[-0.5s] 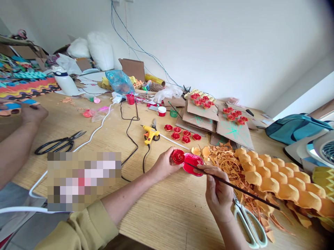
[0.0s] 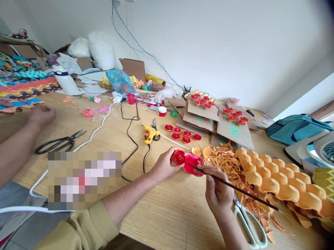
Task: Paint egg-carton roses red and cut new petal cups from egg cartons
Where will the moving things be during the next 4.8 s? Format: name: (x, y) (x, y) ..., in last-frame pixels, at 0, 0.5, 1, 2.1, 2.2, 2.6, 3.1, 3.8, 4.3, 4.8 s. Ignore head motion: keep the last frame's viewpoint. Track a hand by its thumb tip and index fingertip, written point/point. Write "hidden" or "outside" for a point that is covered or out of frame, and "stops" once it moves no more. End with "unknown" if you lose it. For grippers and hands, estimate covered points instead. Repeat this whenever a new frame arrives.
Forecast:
long dark paintbrush: (231, 185) (232, 190) (234, 190) (243, 181) (242, 178) (245, 176) (251, 174) (256, 173) (264, 174) (261, 173)
red egg-carton rose: (178, 157) (179, 158) (179, 158) (172, 150) (170, 148) (158, 144) (170, 145) (190, 136) (196, 140) (197, 142)
left hand: (184, 165)/(182, 153) (183, 164)/(182, 153) (185, 166)/(183, 154) (179, 158)/(176, 148) (176, 155)/(174, 145) (165, 149)/(161, 140) (176, 150)/(173, 143) (193, 143)/(194, 134) (194, 145)/(197, 140) (193, 145)/(197, 141)
right hand: (208, 177)/(205, 174) (207, 178)/(204, 175) (209, 178)/(205, 174) (221, 170)/(216, 166) (221, 169)/(216, 166) (225, 169)/(221, 165) (232, 167)/(228, 164) (239, 165)/(235, 161) (245, 165)/(240, 161) (242, 166)/(238, 161)

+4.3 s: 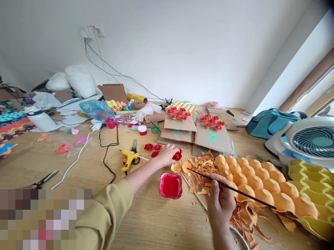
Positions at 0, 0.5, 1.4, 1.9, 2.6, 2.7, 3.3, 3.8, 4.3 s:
long dark paintbrush: (231, 188) (229, 188) (225, 196) (223, 201) (223, 204) (223, 209) (220, 215) (221, 204) (223, 203)
red egg-carton rose: (177, 156) (178, 157) (175, 170) (175, 170) (174, 172) (174, 174) (173, 175) (173, 171) (173, 167)
left hand: (175, 161)/(178, 155) (175, 161)/(178, 156) (173, 177)/(178, 169) (175, 178)/(179, 170) (174, 182)/(179, 172) (174, 183)/(178, 174) (173, 184)/(177, 175) (173, 181)/(178, 171) (173, 176)/(176, 166)
right hand: (214, 181)/(210, 177) (212, 182)/(209, 177) (205, 187)/(201, 183) (204, 188)/(199, 186) (201, 190)/(196, 188) (199, 191)/(194, 189) (196, 195)/(192, 191) (199, 191)/(194, 188) (203, 189)/(198, 187)

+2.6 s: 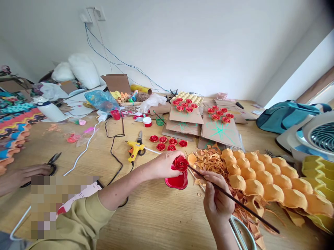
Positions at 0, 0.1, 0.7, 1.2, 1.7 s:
long dark paintbrush: (232, 197) (231, 202) (228, 207) (229, 196) (231, 196)
right hand: (208, 182)/(203, 180) (205, 183)/(201, 181) (202, 187)/(199, 182) (206, 183)/(201, 180) (210, 181)/(206, 179)

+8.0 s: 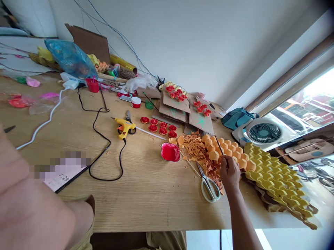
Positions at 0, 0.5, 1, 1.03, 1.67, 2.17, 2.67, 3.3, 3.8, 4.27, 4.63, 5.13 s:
long dark paintbrush: (221, 151) (217, 153) (218, 157) stops
small tub of red paint: (170, 153) (170, 153) (170, 153) (170, 153) (170, 153) (170, 153) (171, 153) (169, 153) (168, 153) (167, 154) (156, 140) (142, 104)
right hand: (223, 160)/(220, 159) (219, 162)/(217, 161) (228, 171)/(229, 165) (231, 172)/(231, 166) (204, 167)/(198, 145) (193, 175)/(191, 144) (188, 148)/(188, 139) (173, 157)/(176, 144) (172, 158)/(174, 146) (171, 159)/(173, 145) (177, 158)/(180, 145) (177, 159)/(180, 145)

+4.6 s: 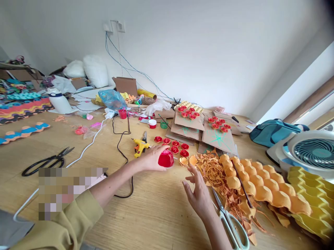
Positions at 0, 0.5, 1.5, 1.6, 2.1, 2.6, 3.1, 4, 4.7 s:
small tub of red paint: (166, 159) (156, 126) (159, 129) (158, 128) (157, 130) stops
left hand: (165, 170)/(170, 148) (160, 132)/(157, 120) (162, 134)/(158, 124) (161, 132)/(157, 123) (173, 150)/(175, 149) (169, 168)/(169, 176) (151, 154)/(155, 163) (147, 150)/(152, 157) (147, 148)/(152, 153)
right hand: (185, 181)/(189, 166) (185, 183)/(188, 166) (185, 184)/(189, 167) (186, 183)/(189, 166) (177, 189)/(172, 188) (184, 176)/(180, 182) (165, 164)/(163, 164) (155, 178)/(157, 166) (174, 199)/(174, 181)

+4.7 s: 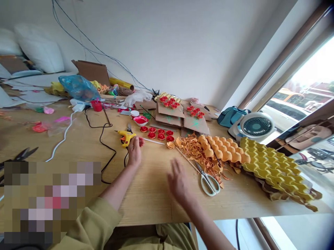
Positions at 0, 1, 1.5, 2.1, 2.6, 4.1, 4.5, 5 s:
orange egg-carton petal cup: (171, 144) (171, 144) (163, 151) (159, 148) (153, 147) hidden hidden (151, 146)
orange egg-carton petal cup: (178, 142) (178, 142) (178, 142) (178, 142) (180, 140) (157, 144) (159, 146) (164, 150)
left hand: (138, 136)/(142, 141) (160, 149)/(162, 148) (166, 157)/(166, 146) (161, 152)/(160, 144) (153, 150)/(154, 144) (156, 144)/(157, 140) (159, 146)/(159, 141) (164, 150)/(165, 146)
right hand: (168, 174)/(166, 160) (171, 148)/(170, 151) (166, 155)/(165, 154) (169, 154)/(166, 155) (176, 149)/(174, 145) (170, 151)/(168, 158) (198, 143)/(199, 142) (209, 182)/(209, 179)

